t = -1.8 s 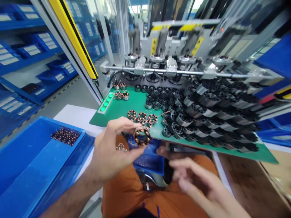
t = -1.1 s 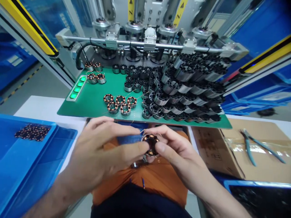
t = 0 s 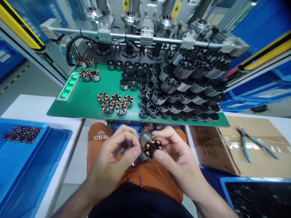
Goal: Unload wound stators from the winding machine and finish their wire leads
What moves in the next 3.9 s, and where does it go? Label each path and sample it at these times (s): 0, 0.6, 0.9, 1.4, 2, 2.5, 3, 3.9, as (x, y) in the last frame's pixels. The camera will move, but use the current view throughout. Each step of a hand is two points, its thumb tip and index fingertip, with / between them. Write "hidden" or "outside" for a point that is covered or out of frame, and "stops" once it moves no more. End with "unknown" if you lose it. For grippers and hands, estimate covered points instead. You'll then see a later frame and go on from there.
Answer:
copper-wound stator: (151, 146) (149, 159) (161, 153) (146, 163) (143, 150) (146, 150) (145, 153) (147, 164)
left hand: (140, 144)/(140, 151) (147, 149)/(144, 155) (130, 141)/(130, 143) (153, 167)/(144, 134) (157, 148)/(145, 139) (152, 146)/(151, 139) (153, 149)/(143, 154) (135, 146)/(144, 153)
right hand: (154, 149)/(154, 138) (147, 164)/(147, 149) (162, 156)/(165, 128) (141, 167)/(143, 136) (152, 157)/(158, 154) (164, 144)/(163, 143) (151, 147)/(150, 144) (156, 162)/(160, 167)

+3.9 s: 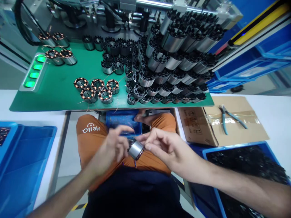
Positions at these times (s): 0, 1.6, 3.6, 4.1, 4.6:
copper-wound stator: (136, 150) (134, 150) (63, 87) stops
copper-wound stator: (55, 58) (55, 58) (23, 49) (136, 131) (150, 129)
left hand: (123, 133)/(134, 139) (133, 164)/(144, 155) (44, 61)/(26, 51) (126, 144)/(118, 127) (115, 135)/(120, 136)
right hand: (144, 147)/(149, 150) (145, 161)/(151, 164) unknown

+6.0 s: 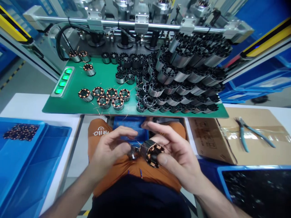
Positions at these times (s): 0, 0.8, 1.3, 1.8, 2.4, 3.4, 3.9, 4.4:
copper-wound stator: (152, 153) (149, 158) (138, 149) (136, 151) (139, 152) (144, 161) (139, 171) (138, 164)
left hand: (135, 142)/(136, 135) (153, 161)/(156, 131) (149, 146)/(141, 135) (146, 148)/(144, 139) (149, 147)/(138, 152) (137, 154)/(137, 144) (145, 181)/(151, 159) unknown
right hand: (156, 155)/(150, 125) (145, 158)/(145, 141) (150, 160)/(156, 145) (153, 145)/(154, 148) (144, 145)/(142, 141) (149, 156)/(155, 158) (162, 185)/(151, 172) (151, 183)/(161, 183)

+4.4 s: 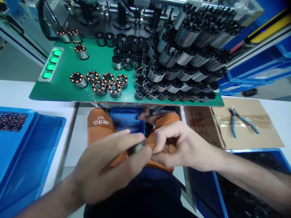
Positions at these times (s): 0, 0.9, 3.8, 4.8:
copper-wound stator: (136, 147) (138, 148) (82, 82) (82, 82)
copper-wound stator: (81, 51) (81, 51) (150, 126) (151, 126)
right hand: (149, 164)/(158, 164) (158, 163)/(168, 163) (148, 132)/(140, 119) (157, 132)/(154, 114)

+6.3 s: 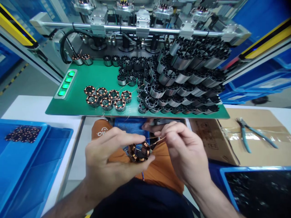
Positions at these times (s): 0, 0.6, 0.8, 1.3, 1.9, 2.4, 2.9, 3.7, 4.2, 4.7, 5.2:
copper-wound stator: (140, 151) (138, 148) (136, 151) (138, 151) (139, 151) (139, 154) (144, 153) (147, 163) (144, 164) (145, 167) (148, 174)
left hand: (149, 148)/(143, 141) (154, 151)/(141, 137) (145, 151)/(142, 142) (147, 144)/(137, 149) (145, 148)/(139, 154) (143, 150)/(147, 150) (133, 136)/(141, 148) (145, 165)/(151, 169) (142, 163)/(152, 156) (144, 167)/(152, 154) (144, 176)/(154, 165)
right hand: (166, 129)/(164, 134) (152, 147)/(155, 150) (148, 148)/(152, 151) (144, 145)/(141, 141) (145, 145)/(146, 146) (145, 150)/(147, 151) (153, 155)/(156, 160) (152, 167)/(155, 175) (171, 193)/(168, 159) (165, 175)/(172, 181) (173, 179)/(175, 195)

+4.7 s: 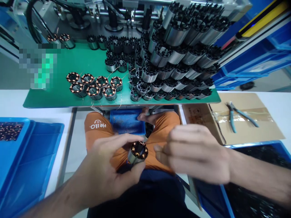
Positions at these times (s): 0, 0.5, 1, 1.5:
copper-wound stator: (138, 153) (141, 159) (131, 147) (121, 135)
teal-handled cutting pliers: (235, 112) (235, 112) (242, 112) hidden
left hand: (137, 153)/(145, 140) (138, 161)/(146, 150) unknown
right hand: (158, 159)/(165, 163) (166, 161)/(168, 175) (237, 120)/(256, 111) unknown

